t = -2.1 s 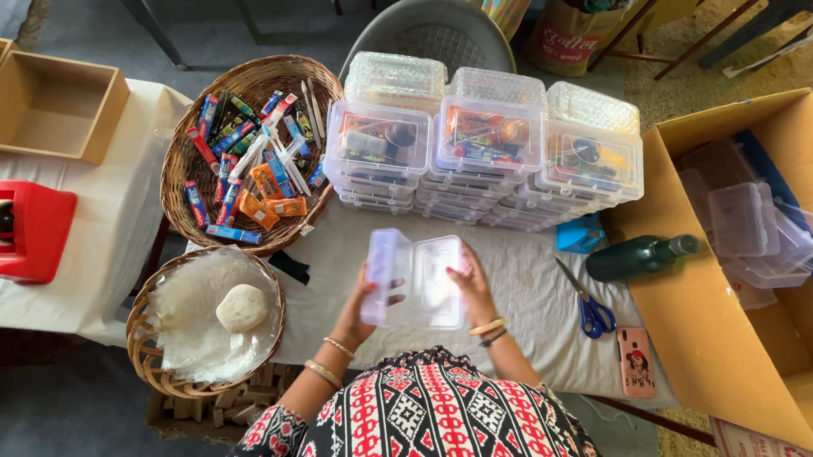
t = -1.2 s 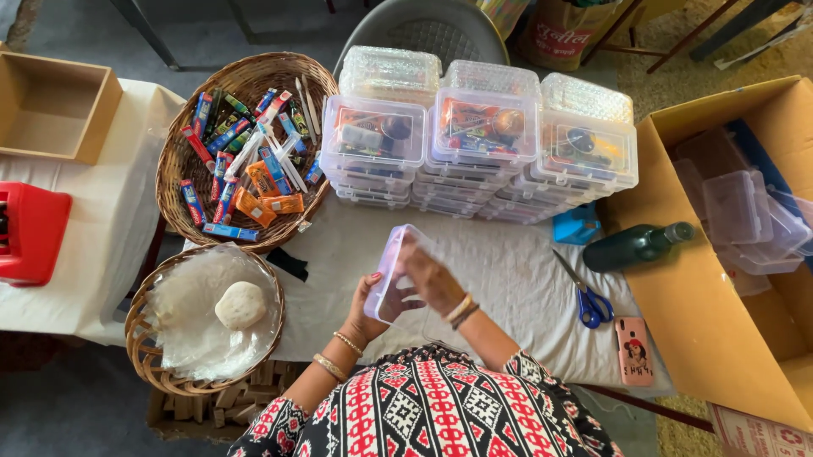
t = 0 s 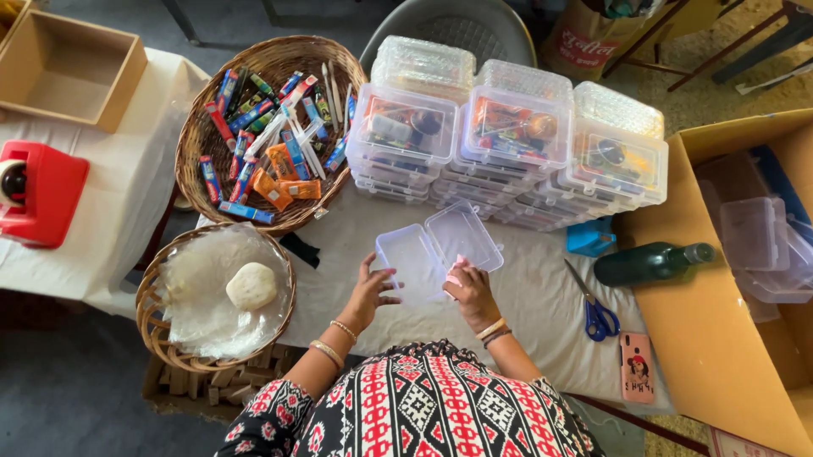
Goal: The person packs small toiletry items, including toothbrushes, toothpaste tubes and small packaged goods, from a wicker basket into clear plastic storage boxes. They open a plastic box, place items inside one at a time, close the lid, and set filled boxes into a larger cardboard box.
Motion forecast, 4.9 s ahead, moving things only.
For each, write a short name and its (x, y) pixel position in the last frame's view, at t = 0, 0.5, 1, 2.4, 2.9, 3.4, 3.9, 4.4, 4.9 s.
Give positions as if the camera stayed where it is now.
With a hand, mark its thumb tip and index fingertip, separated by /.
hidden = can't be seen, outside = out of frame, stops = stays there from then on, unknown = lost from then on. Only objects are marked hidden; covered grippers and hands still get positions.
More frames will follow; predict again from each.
clear hinged plastic box: (436, 251) (434, 260) (440, 269) (441, 253) (475, 267) (506, 272) stops
small pink cloth: (457, 270) (481, 286) (440, 304) (492, 302) (520, 300) (540, 314) (540, 323) (542, 321) (530, 327)
left hand: (386, 272)/(375, 253) (390, 272)/(362, 250) (408, 275)/(396, 242) (413, 282)/(389, 264) (442, 318)/(430, 279) (330, 294)/(331, 286) (227, 305)/(202, 292) (221, 297)/(192, 289) (212, 298)/(214, 302)
right hand: (450, 293)/(444, 288) (469, 286)/(476, 276) (434, 309)/(429, 297) (493, 286)/(496, 279) (515, 287)/(529, 278) (536, 303)/(547, 296) (552, 303)/(558, 303) (547, 305)/(554, 301) (494, 280)/(502, 271)

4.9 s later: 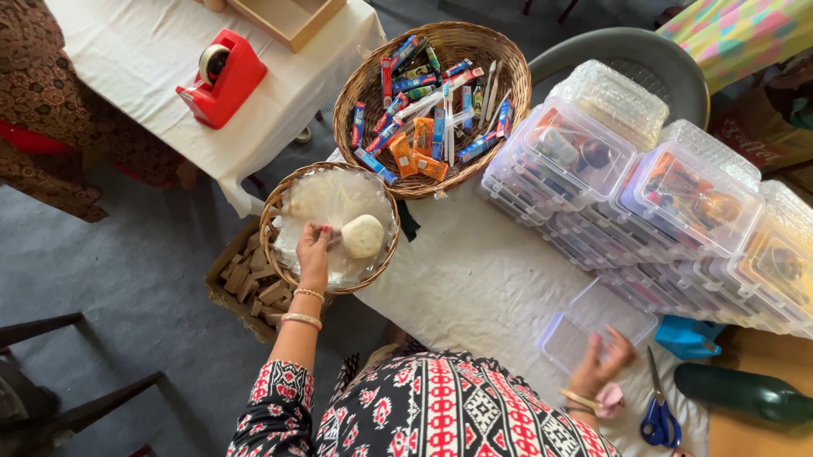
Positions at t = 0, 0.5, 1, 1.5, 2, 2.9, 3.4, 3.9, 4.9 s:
small pink cloth: (610, 400) (610, 400) (610, 400) (610, 400) (610, 400) (596, 395) (589, 405) (645, 379) (510, 299)
small clear plastic bag: hidden (329, 226) (297, 217) (415, 256) (455, 285) hidden hidden hidden hidden
red and blue toothpaste carton: (375, 165) (375, 165) (375, 165) (375, 165) (375, 165) (375, 165) (389, 162) (405, 159) (504, 292)
left hand: (328, 226)/(328, 230) (320, 234)/(321, 236) (271, 235)/(274, 235) (397, 264)/(393, 265) (442, 280)/(442, 268) (408, 162)/(412, 154) (385, 147)/(384, 138) (398, 151)/(401, 149) (505, 273)/(509, 282)
right hand: (594, 334)/(607, 329) (350, 267)/(337, 223) (347, 247)/(347, 213) (444, 249)/(456, 224) (477, 289)/(477, 270) (609, 391)/(622, 382) (596, 404)/(603, 395) (653, 383)/(664, 374) (508, 314)/(501, 294)

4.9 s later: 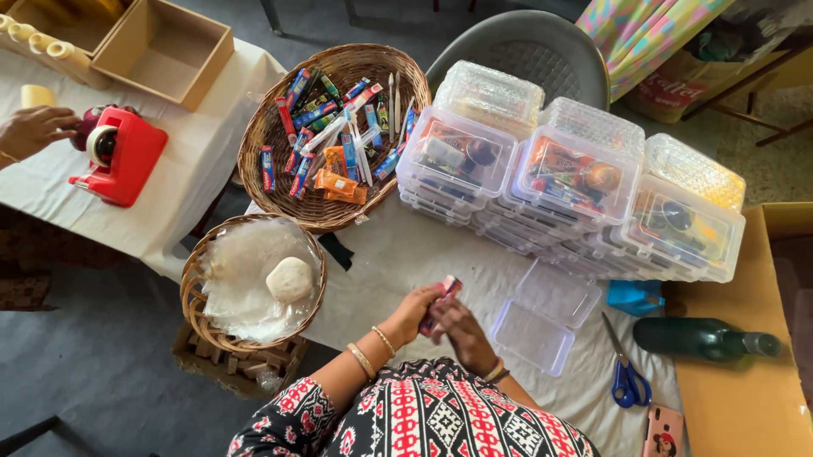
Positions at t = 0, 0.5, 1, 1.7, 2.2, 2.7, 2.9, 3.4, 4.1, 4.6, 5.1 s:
small pink cloth: (441, 312) (499, 343) (485, 352) (487, 331) (444, 290) (456, 336) (458, 338) (459, 335) stops
red and blue toothpaste carton: (440, 305) (416, 251) (396, 253) stops
orange packet: (333, 183) (333, 183) (333, 180) (375, 202) (429, 280) (398, 295) (388, 301) (377, 290) stops
left hand: (437, 285)/(443, 293) (417, 263)/(413, 247) (357, 192)/(357, 182) (372, 215)/(376, 206) (415, 268)/(441, 278) (402, 299)/(398, 285) (390, 298)/(389, 286) (375, 189)/(376, 186) (375, 166)/(376, 164) (348, 175)/(350, 172) (346, 192)/(344, 178)
right hand: (444, 327)/(430, 311) (505, 336)/(501, 317) (490, 354)/(480, 339) (491, 326)/(487, 308) (424, 321)/(417, 299) (461, 341)/(457, 331) (459, 342)/(458, 331) stops

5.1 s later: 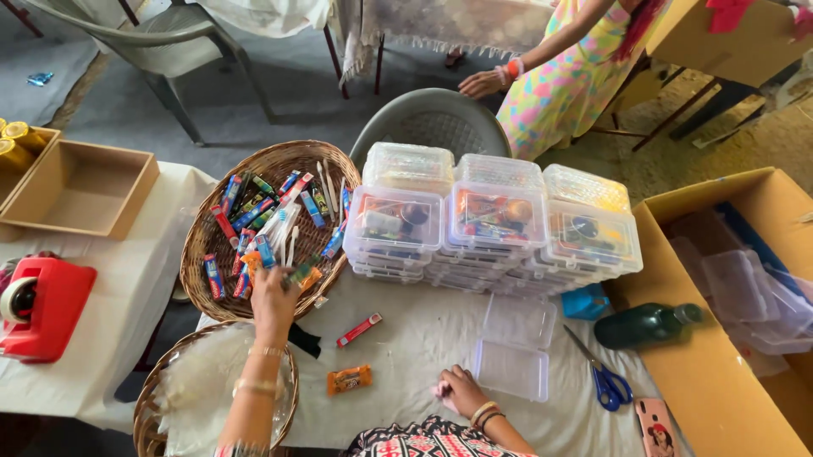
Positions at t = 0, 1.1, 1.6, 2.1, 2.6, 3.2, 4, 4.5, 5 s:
small pink cloth: (441, 388) (447, 391) (447, 394) (450, 402) (451, 397) (451, 394) (450, 399) (477, 438) (582, 425)
orange packet: (349, 378) (349, 378) (349, 378) (349, 378) (349, 378) (349, 378) (349, 378) (384, 371) (445, 389)
dark bottle-shaped sachet: (302, 273) (348, 311) (346, 326) stops
left hand: (295, 283)/(290, 270) (338, 335)/(344, 328) (315, 275)/(317, 271) (328, 248)/(327, 244) (301, 256)/(296, 257) (297, 278)/(293, 278) (352, 372)/(352, 363) (375, 387)/(377, 359) (437, 401)/(444, 372)
right hand: (444, 394)/(440, 383) (440, 402)/(441, 380) (439, 403)/(441, 379) (440, 405)/(442, 383) (438, 407)/(442, 382) (440, 406)/(442, 381) (442, 410)/(443, 385) (478, 453)/(475, 429) (536, 398)/(546, 381)

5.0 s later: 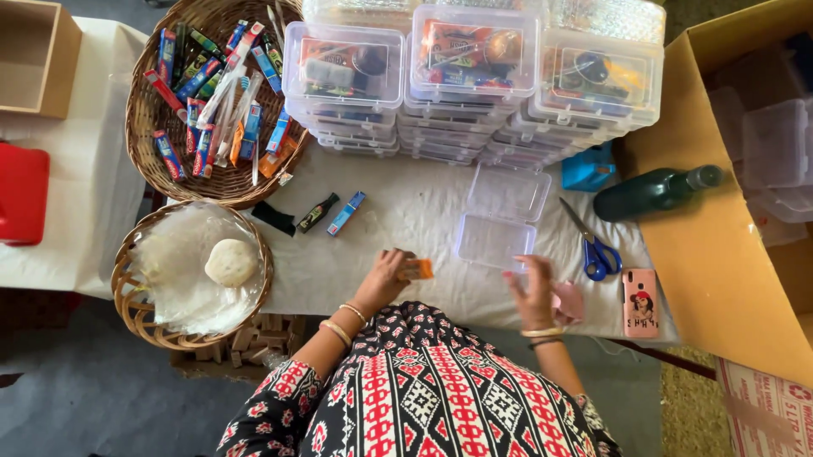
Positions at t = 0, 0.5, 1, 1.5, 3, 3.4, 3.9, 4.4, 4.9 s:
small clear plastic bag: hidden hidden hidden (379, 246) (361, 239) (367, 254) stops
red and blue toothpaste carton: (346, 213) (347, 207) (402, 260) (436, 243) (410, 260) (396, 261) (378, 262) (369, 263) (360, 269)
orange packet: (414, 269) (434, 255) (434, 232) stops
left hand: (405, 281)/(411, 254) (349, 237)/(339, 218) (380, 269)/(385, 254) (383, 258)/(373, 225) (399, 261)/(395, 257) (364, 262)/(356, 248) (342, 264)/(336, 244) (336, 257)/(334, 242) (334, 255)/(333, 242)
right hand: (505, 274)/(517, 257) (441, 259)/(437, 247) (413, 265)/(413, 242) (458, 246)/(450, 246) (417, 258)/(416, 258) (416, 255)/(415, 253) (398, 260)/(398, 256) (381, 280)/(376, 255) (381, 269)/(380, 258)

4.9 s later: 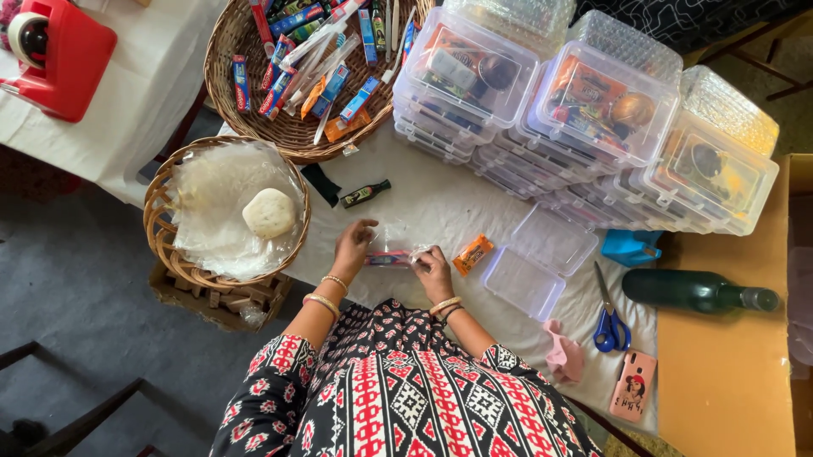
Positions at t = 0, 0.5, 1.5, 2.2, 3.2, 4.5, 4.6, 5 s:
small clear plastic bag: (395, 245) (409, 242) (412, 239) (415, 239) (445, 245) (419, 231) stops
red and blue toothpaste carton: (389, 258) (406, 252) (406, 251) (419, 257) (444, 248) (414, 242) stops
dark bottle-shaped sachet: (366, 193) (366, 193) (386, 201) (431, 251) (482, 270) (424, 229) stops
left hand: (369, 236)/(374, 223) (388, 236)/(395, 217) (375, 216)/(376, 197) (411, 254)/(426, 234) (426, 252)/(434, 223) (398, 246)/(401, 223) stops
right hand: (409, 266)/(412, 255) (424, 261)/(429, 253) (440, 253)/(445, 239) (446, 252)/(447, 243) (507, 280)/(510, 277) (427, 254)/(436, 230) stops

